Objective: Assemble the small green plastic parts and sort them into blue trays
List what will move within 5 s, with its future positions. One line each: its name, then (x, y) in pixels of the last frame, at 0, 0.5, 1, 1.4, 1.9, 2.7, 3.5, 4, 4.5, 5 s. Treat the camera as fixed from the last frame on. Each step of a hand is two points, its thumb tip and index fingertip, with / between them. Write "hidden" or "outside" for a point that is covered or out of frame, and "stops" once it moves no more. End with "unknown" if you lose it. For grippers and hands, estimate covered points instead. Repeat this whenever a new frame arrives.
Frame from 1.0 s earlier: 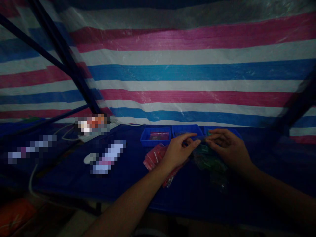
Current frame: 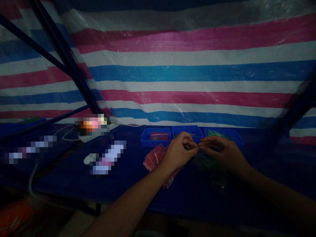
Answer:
small clear plastic bag: (198, 145) (197, 138) (197, 132) hidden hidden hidden hidden hidden hidden hidden
left hand: (199, 150)/(193, 143) (191, 138)/(190, 136) (204, 161)/(202, 154) (199, 156)/(203, 154) (199, 145)/(200, 136) (199, 147)/(198, 141) (194, 145)/(197, 142) (201, 148)/(201, 146) (201, 148)/(202, 148) (200, 145)/(199, 146)
right hand: (202, 149)/(202, 143) (206, 141)/(207, 138) (207, 137)/(206, 136) (207, 139)/(204, 139) (201, 149)/(199, 141) (202, 149)/(201, 143) (206, 140)/(207, 137) (203, 146)/(202, 142) (202, 146)/(201, 146) (203, 146)/(201, 146)

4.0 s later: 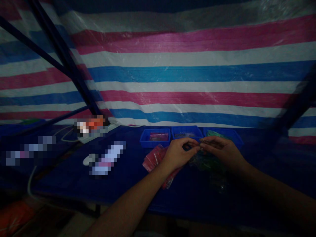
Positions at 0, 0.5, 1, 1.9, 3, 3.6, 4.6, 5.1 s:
right hand: (202, 147)/(201, 143) (202, 147)/(200, 147) (202, 146)/(200, 146) (201, 147)/(202, 151) (201, 148)/(200, 149) (202, 148)/(201, 143) stops

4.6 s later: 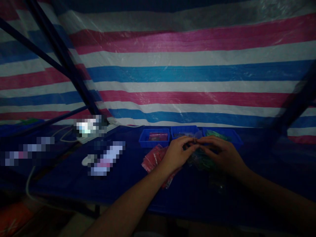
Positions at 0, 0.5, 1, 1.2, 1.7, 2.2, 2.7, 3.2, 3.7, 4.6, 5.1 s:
left hand: (199, 146)/(200, 144) (196, 144)/(197, 140) (180, 130)/(181, 125) (181, 131)/(183, 126) (199, 145)/(198, 144) (198, 144)/(198, 144) (198, 143)/(199, 146) (202, 148)/(206, 149) (199, 146)/(200, 146) (198, 146)/(199, 143) (200, 148)/(198, 142)
right hand: (202, 149)/(197, 143) (204, 146)/(198, 142) (198, 156)/(191, 153) (196, 165)/(194, 167) (203, 144)/(199, 141) (203, 145)/(206, 132) (204, 144)/(205, 137) (201, 148)/(199, 138) (202, 145)/(202, 138) (202, 144)/(201, 145) (202, 145)/(202, 142)

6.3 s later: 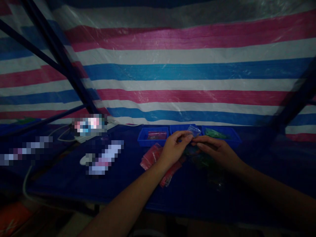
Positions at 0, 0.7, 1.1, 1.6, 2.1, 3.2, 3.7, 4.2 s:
small clear plastic bag: hidden hidden (196, 153) (197, 143) (197, 144) (198, 144) (198, 146) (196, 144)
left hand: (192, 137)/(193, 134) (185, 132)/(186, 128) (186, 133)/(188, 130) (197, 146)/(198, 141) (197, 149)/(199, 140) (197, 150)/(199, 143) (199, 152)/(201, 147) (197, 146)/(194, 135)
right hand: (199, 146)/(193, 142) (195, 164)/(189, 163) (197, 152)/(192, 151) (199, 147)/(202, 139) (199, 146)/(199, 145) (200, 145)/(202, 139) (200, 146)/(202, 141) (198, 146)/(198, 145)

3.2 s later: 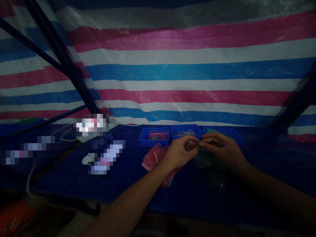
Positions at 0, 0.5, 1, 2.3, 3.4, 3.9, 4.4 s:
small clear plastic bag: (199, 144) (200, 146) (197, 144) (194, 130) hidden hidden hidden
left hand: (199, 150)/(200, 143) (201, 152)/(203, 147) (198, 146)/(195, 135) (192, 137)/(186, 125) (189, 135)/(187, 127) (198, 143)/(198, 138) (201, 148)/(199, 146)
right hand: (202, 145)/(204, 139) (202, 147)/(204, 141) (200, 147)/(200, 145) (201, 141)/(197, 137) (198, 155)/(189, 154) (204, 142)/(202, 140) (203, 144)/(204, 138)

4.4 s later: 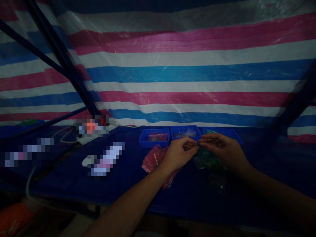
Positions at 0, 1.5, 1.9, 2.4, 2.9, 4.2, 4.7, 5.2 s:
left hand: (201, 149)/(199, 147) (201, 146)/(200, 146) (198, 142)/(202, 146) (199, 148)/(193, 143) (200, 150)/(196, 135) (202, 147)/(202, 146) (197, 144)/(199, 145) (199, 145)/(200, 146)
right hand: (203, 145)/(203, 139) (203, 145)/(205, 139) (204, 147)/(204, 140) (202, 149)/(203, 142) (201, 147)/(203, 142) (203, 148)/(197, 143) (202, 146)/(199, 144) (201, 144)/(201, 145)

